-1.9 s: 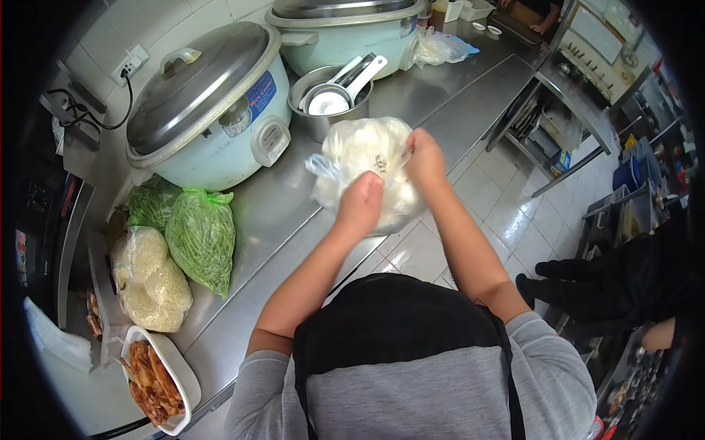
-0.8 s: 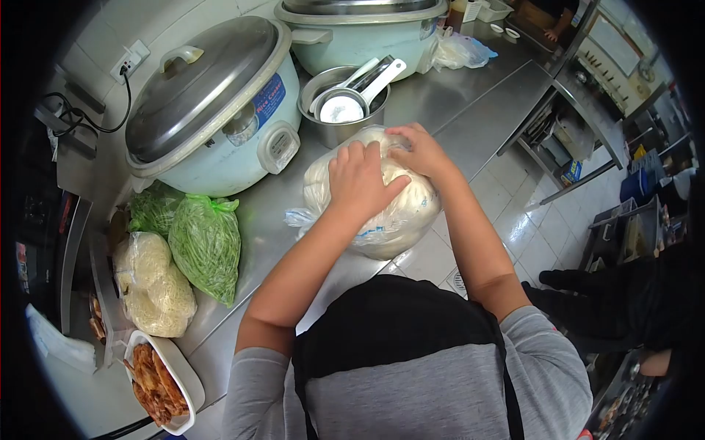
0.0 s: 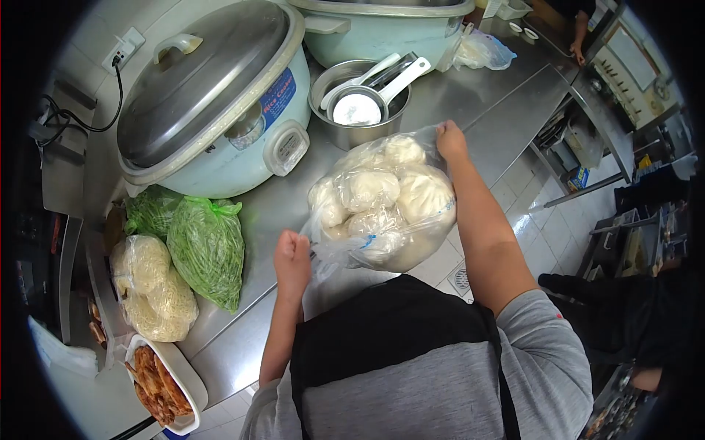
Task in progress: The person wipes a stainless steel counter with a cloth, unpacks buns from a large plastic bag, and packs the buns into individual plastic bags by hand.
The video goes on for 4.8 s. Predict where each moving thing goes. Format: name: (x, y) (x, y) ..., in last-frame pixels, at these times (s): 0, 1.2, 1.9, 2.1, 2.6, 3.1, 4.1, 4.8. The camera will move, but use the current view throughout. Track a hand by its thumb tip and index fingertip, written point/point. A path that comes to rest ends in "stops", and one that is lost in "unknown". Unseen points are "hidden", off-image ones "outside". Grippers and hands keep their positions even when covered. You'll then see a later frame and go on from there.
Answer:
large clear plastic bag: (378, 203) (382, 205) (408, 197) (399, 200) (394, 205) (387, 213) (372, 228) (322, 233)
large wrapped bun: (424, 196) (484, 157) (450, 102) stops
large wrapped bun: hidden (408, 221) (408, 221) (404, 217) (398, 233) (465, 121) (433, 131) (433, 131)
packet of small buns: (374, 231) (374, 231) (374, 231) (374, 231) (374, 231) (374, 231) (387, 233) (353, 235)
left hand: (304, 238)/(302, 247) (321, 232)/(326, 232) (400, 248)/(396, 239) (435, 251)/(431, 238) (421, 264)/(405, 250) (417, 261)/(409, 249) (395, 248)/(375, 224) (260, 253)/(262, 253)
right hand: (438, 126)/(443, 128) (519, 165)/(493, 146) (429, 166)/(421, 161) (406, 203)/(399, 192) (411, 232)/(397, 205) (496, 116)/(473, 114) (385, 203)/(368, 160) (360, 257)/(355, 220)

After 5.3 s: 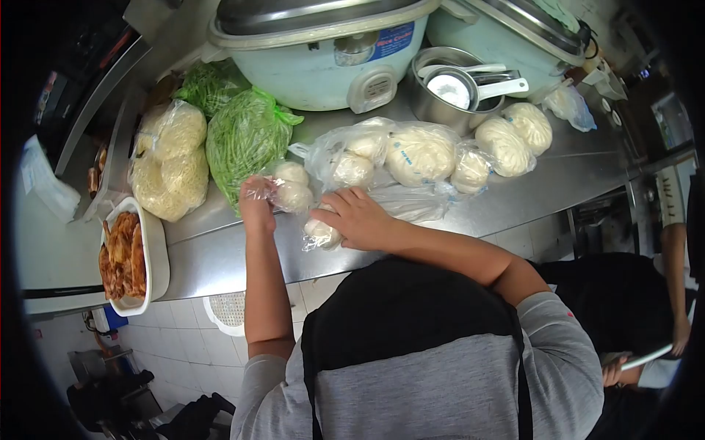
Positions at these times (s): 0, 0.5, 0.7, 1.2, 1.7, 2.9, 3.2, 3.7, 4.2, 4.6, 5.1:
large clear plastic bag: (374, 181) (374, 181) (374, 181) (374, 181) (374, 181) (374, 181) (374, 181) (374, 181) (374, 181) (374, 181) (436, 192)
large wrapped bun: (421, 154) (421, 154) (421, 154) (421, 154) (421, 154) (421, 154) (421, 154) (421, 154) (419, 159) (479, 190) (555, 180)
packet of small buns: (369, 143) (362, 139) (384, 131) (397, 208) (404, 211) (366, 135) stops
packet of small buns: (352, 170) (363, 171) (359, 160) (370, 173) (355, 172) (302, 140) stops
packet of small buns: (470, 170) (470, 170) hidden hidden hidden hidden (473, 180) (387, 150) (325, 140) (332, 150) (332, 150)
left hand: (262, 180)/(259, 174) (372, 191)/(367, 163) (362, 180)/(357, 154) (362, 177)/(357, 164) (329, 133)/(330, 134) (254, 126)/(249, 123) (414, 171)/(404, 148) (393, 168)/(368, 140) (338, 156)/(307, 132) (401, 172)/(389, 133) (415, 195)/(415, 184)
right hand: (342, 234)/(322, 214) (389, 138)/(390, 128) (413, 104)/(418, 103) (431, 172)/(435, 169) (430, 171)/(430, 166) (448, 146)/(458, 119) (473, 176)/(490, 153) (441, 172)/(443, 130) (427, 188)/(424, 145) (521, 196)/(500, 177) (586, 193)/(578, 180)

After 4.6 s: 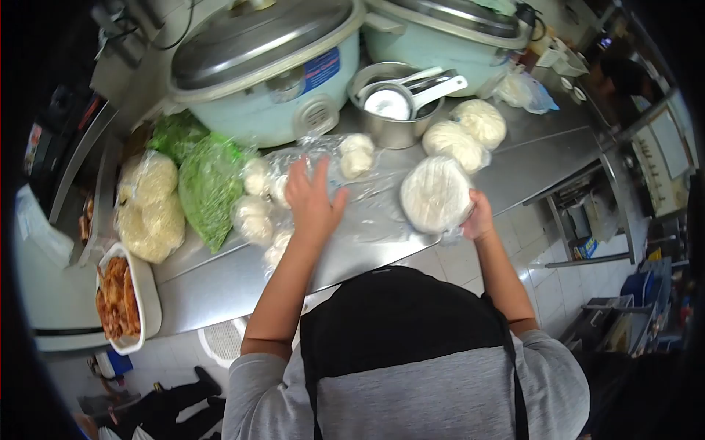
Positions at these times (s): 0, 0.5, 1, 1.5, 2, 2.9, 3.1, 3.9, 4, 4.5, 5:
large clear plastic bag: (369, 209) (400, 203) (384, 156) (427, 181) (392, 214) (542, 332) (553, 341) (607, 261) (605, 260) (629, 259) (653, 237)
large wrapped bun: (436, 195) (515, 169) (505, 165) (505, 165) (505, 165) (505, 165) (505, 165) (505, 165) (505, 165) hidden hidden
packet of small buns: (356, 156) (356, 156) (356, 156) (356, 156) (325, 167) (404, 208) (404, 208) hidden hidden hidden hidden
left hand: (342, 192)/(322, 158) (367, 212)/(365, 201) (378, 199)/(379, 200) (318, 149)/(296, 130) (287, 150)/(283, 146) (523, 313)/(526, 303) (543, 332)/(544, 318) (586, 224)/(581, 227) (590, 222)/(587, 226) (601, 209)/(598, 210) (623, 224)/(617, 228)
right hand: (469, 192)/(447, 178) (544, 174)/(535, 163) (424, 223)/(426, 169) (449, 188)/(447, 165) (402, 244)/(402, 217) (535, 330)/(550, 305) (545, 346)/(558, 320) (592, 261)/(596, 255) (592, 260)/(596, 257) (622, 263)/(625, 263) (643, 242)/(645, 241)

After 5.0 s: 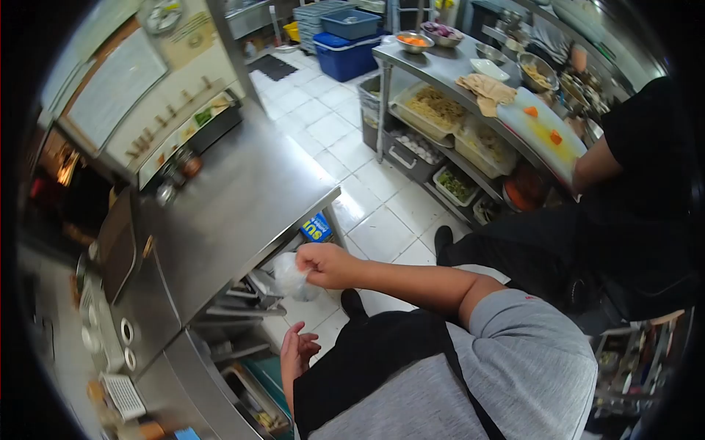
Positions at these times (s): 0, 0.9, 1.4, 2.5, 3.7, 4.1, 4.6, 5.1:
large clear plastic bag: (295, 276) (366, 107) (338, 86) (386, 63) hidden hidden hidden hidden
left hand: (291, 333)/(301, 324) (367, 105)/(362, 102) (335, 83)/(335, 86) (385, 61)/(386, 66) unknown
right hand: (310, 273)/(307, 266) (385, 116)/(383, 116) (420, 123)/(422, 125) (421, 124)/(428, 128) (430, 147)/(431, 156) (441, 188)/(443, 198) (412, 198)/(413, 210) (388, 178)/(388, 189)

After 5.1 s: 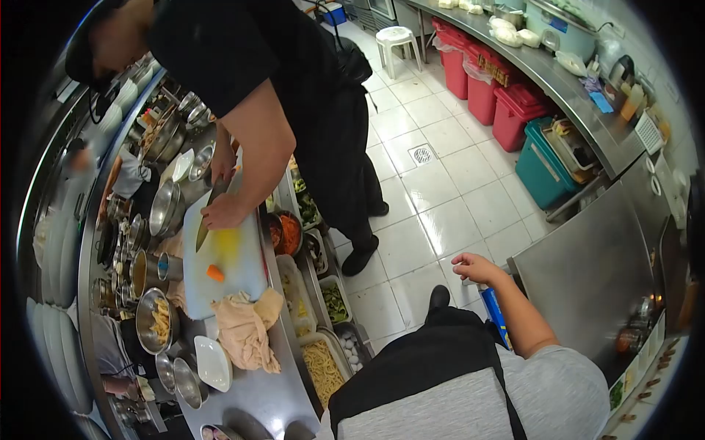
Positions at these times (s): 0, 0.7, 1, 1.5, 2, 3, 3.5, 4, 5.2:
right hand: (454, 268)/(453, 263) (488, 208)/(490, 205) (500, 216)/(503, 216) (520, 212)/(523, 215) (500, 119)/(501, 120) (466, 93)/(469, 96) (477, 100)/(480, 105) (475, 42)/(477, 43) (517, 24)/(524, 23)

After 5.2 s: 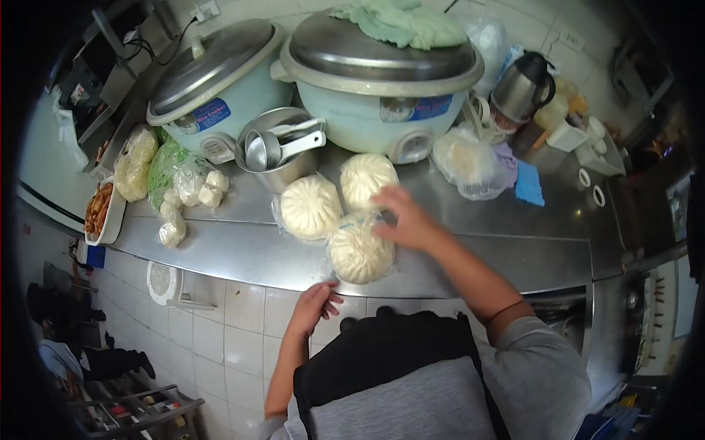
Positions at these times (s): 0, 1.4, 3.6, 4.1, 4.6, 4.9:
large wrapped bun: (360, 249) (338, 224) (392, 220) (428, 276) (436, 268) (449, 236)
light green cloth: (402, 22) (429, 233) (436, 171) (402, 151) (339, 293) (382, 251)
left hand: (325, 285)/(335, 289) (302, 200)/(322, 196) (337, 221)/(367, 194) (374, 249)/(408, 239) (404, 242)/(403, 235) (449, 308)/(410, 244)
right hand: (377, 231)/(376, 197) (446, 240)/(417, 221) (426, 173)/(392, 167) (451, 137)/(421, 136) (443, 236)/(409, 236) (459, 221)/(437, 215)

